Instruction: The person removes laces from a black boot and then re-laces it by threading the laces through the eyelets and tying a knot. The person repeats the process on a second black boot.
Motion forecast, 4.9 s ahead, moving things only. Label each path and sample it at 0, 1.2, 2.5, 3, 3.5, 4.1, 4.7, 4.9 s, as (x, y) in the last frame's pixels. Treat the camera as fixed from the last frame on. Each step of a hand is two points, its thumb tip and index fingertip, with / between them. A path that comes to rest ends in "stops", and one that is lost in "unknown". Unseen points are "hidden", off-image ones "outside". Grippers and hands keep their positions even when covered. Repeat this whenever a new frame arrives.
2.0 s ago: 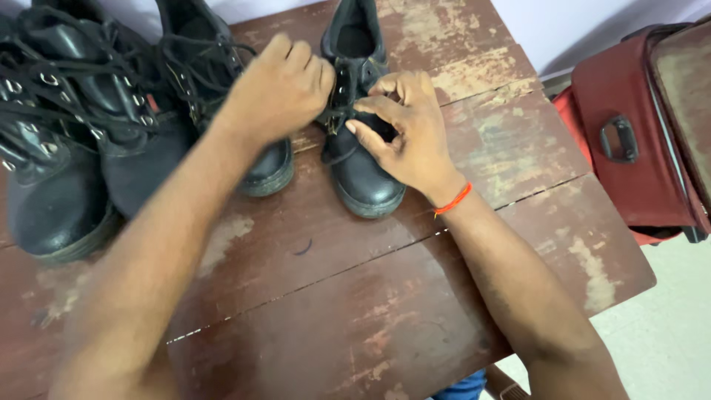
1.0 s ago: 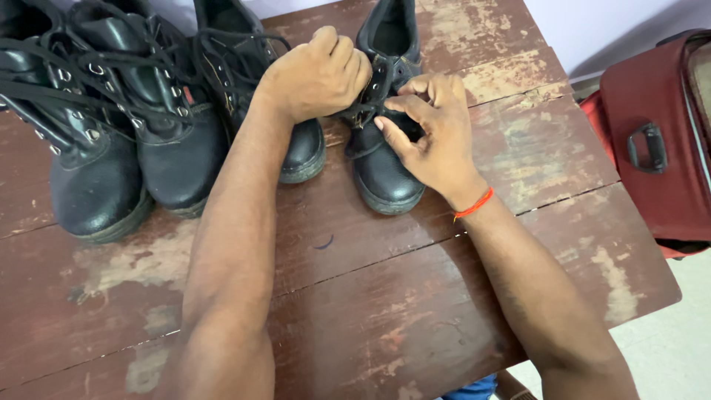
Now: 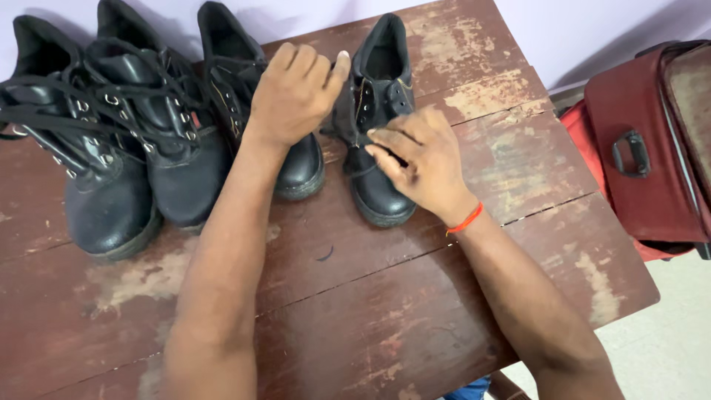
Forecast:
black low-cut boot: (380, 120) (383, 114) (381, 109) (381, 102) (384, 99) (380, 102) (386, 111) (391, 113)
black shoelace: (337, 128) (324, 186) (332, 185) (335, 185) (335, 186) (323, 213) (393, 103) (412, 78)
left hand: (332, 80)/(339, 52) (338, 109)/(349, 98) (337, 121)/(347, 110) (342, 119)/(353, 109) (355, 116)/(360, 79) (374, 125)/(363, 94) (389, 114)/(384, 98) (401, 87)/(402, 76)
right hand: (373, 151)/(375, 136) (348, 174)/(345, 147) (380, 116)/(380, 103) (377, 120)/(375, 105) (377, 118)/(372, 103) (397, 113)/(395, 109) (410, 94)/(410, 91) (411, 98)/(426, 83)

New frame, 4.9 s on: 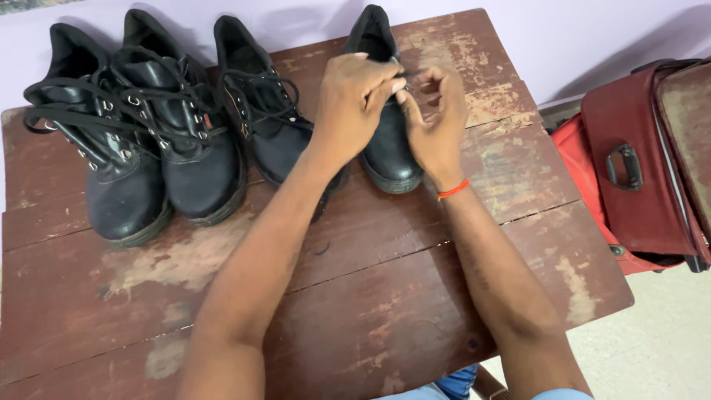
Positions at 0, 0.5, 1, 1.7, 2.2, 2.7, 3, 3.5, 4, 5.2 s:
black low-cut boot: (384, 109) (386, 107) (393, 103) (390, 98) (390, 99) (390, 99) (387, 99) (383, 98) (378, 95) (375, 97)
black shoelace: (404, 76) (414, 53) (393, 70) (408, 98) (408, 98) (408, 98) (410, 94) (424, 86) (426, 86) (394, 97)
left hand: (393, 84)/(395, 73) (413, 66)/(408, 58) (394, 75)/(388, 74) (393, 102)/(399, 91) (400, 105)/(395, 98) (402, 106)/(397, 98) (404, 100)/(399, 99) (399, 113)/(398, 55) (387, 125)/(370, 58) (389, 125)/(371, 55)
right hand: (403, 95)/(418, 81) (395, 104)/(408, 88) (425, 89)/(420, 60) (418, 84)/(412, 76) (416, 86)/(411, 76) (416, 85)/(411, 76) (418, 84)/(408, 79) (460, 67)/(450, 78) (466, 64)/(452, 75) (424, 84)/(421, 79)

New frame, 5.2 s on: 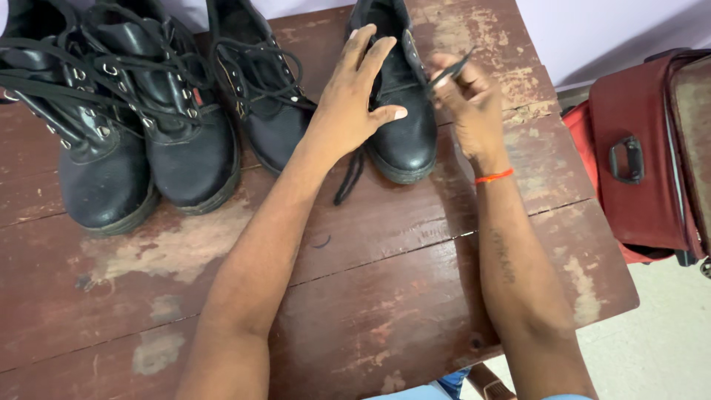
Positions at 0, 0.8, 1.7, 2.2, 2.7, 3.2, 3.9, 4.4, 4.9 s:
black shoelace: (409, 87) (361, 141) (390, 65) (378, 88) (371, 96) (376, 93) (383, 97) (408, 71) (367, 93)
left hand: (402, 117)/(389, 39) (378, 120)/(361, 57) (331, 73)/(328, 68) (361, 88)/(360, 79) (371, 99)/(374, 43) (362, 97)/(374, 44) (385, 81)/(382, 85) (401, 80)/(408, 70) (325, 47)/(332, 35)
right hand: (442, 75)/(440, 69) (435, 66)/(434, 53) (435, 64)/(424, 73) (387, 94)/(387, 76) (376, 106)/(369, 82) (385, 100)/(378, 73) (377, 107)/(379, 107) (395, 88)/(394, 95) (384, 97)/(386, 96)

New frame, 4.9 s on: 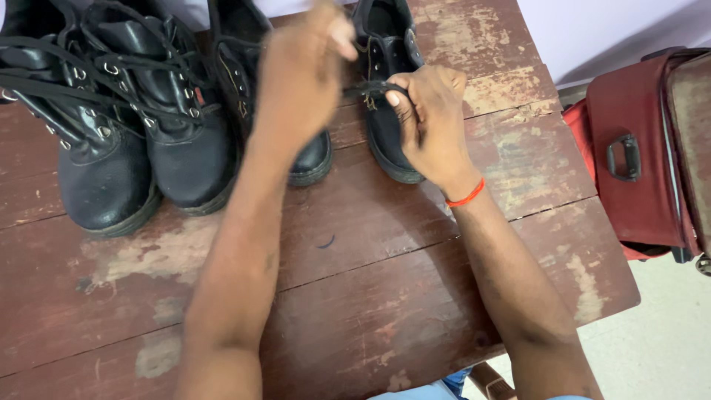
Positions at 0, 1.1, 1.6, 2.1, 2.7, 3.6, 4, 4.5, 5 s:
black low-cut boot: (391, 87) (391, 87) (391, 87) (395, 103) (396, 105) (397, 91) stops
black shoelace: (372, 89) (400, 55) (407, 58) (421, 65) (418, 61) (386, 73) (368, 99) (400, 89) (379, 126)
left hand: (330, 41)/(338, 28) (369, 27)/(358, 48) (380, 37)/(368, 55) (410, 44)/(416, 65) (405, 47)/(413, 67) (329, 27)/(331, 12) (307, 30)/(308, 12) (389, 129)/(377, 89) (404, 88)/(383, 63)
right hand: (389, 93)/(391, 92) (437, 70)/(434, 71) (454, 69)/(453, 75) (413, 90)/(433, 56) (394, 100)/(413, 93) (404, 96)/(404, 74) (397, 104)/(402, 72) (422, 78)/(409, 69) (432, 77)/(423, 72)

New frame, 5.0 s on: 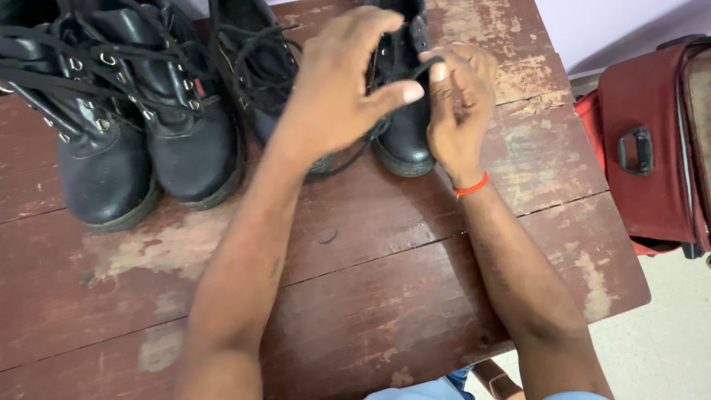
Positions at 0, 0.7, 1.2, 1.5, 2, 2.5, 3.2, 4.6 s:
black shoelace: (383, 120) (392, 54) (412, 51) (396, 72) (387, 75) (376, 96) (371, 72) (363, 78)
left hand: (410, 80)/(388, 54) (354, 61)/(360, 57) (403, 82)/(376, 42) (388, 75)/(376, 66) (373, 80)/(372, 69) (370, 78)/(368, 70) (361, 76)/(361, 55) (358, 60)/(337, 107)
right hand: (439, 69)/(429, 64) (449, 52)/(448, 36) (424, 65)/(424, 46) (410, 78)/(413, 67) (397, 78)/(400, 67) (387, 79)/(385, 67) (401, 81)/(403, 45) (372, 96)/(378, 89)

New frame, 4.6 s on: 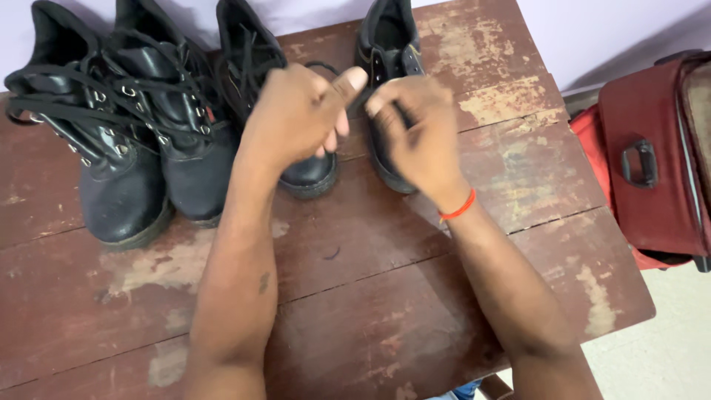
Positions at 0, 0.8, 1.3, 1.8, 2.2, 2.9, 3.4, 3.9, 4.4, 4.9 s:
black low-cut boot: (391, 91) (391, 91) (391, 91) (407, 99) (402, 99) (403, 99) (402, 99) (403, 102) (400, 99) (395, 98)
black shoelace: (361, 98) (387, 79) (425, 121) (428, 104) (421, 99) (413, 95) (408, 91) (414, 99) (415, 98) (391, 88)
left hand: (356, 82)/(337, 124) (394, 127)/(385, 130) (401, 105)/(399, 92) (393, 78)/(401, 65) (402, 86)/(406, 72) unknown
right hand: (370, 114)/(375, 108) (417, 76)/(416, 49) (468, 66)/(459, 54) (435, 82)/(435, 77) (434, 83)/(426, 72) (428, 81)/(425, 42) (432, 89)/(411, 48) (418, 117)/(407, 53) (406, 104)/(426, 44) (411, 81)/(420, 46)

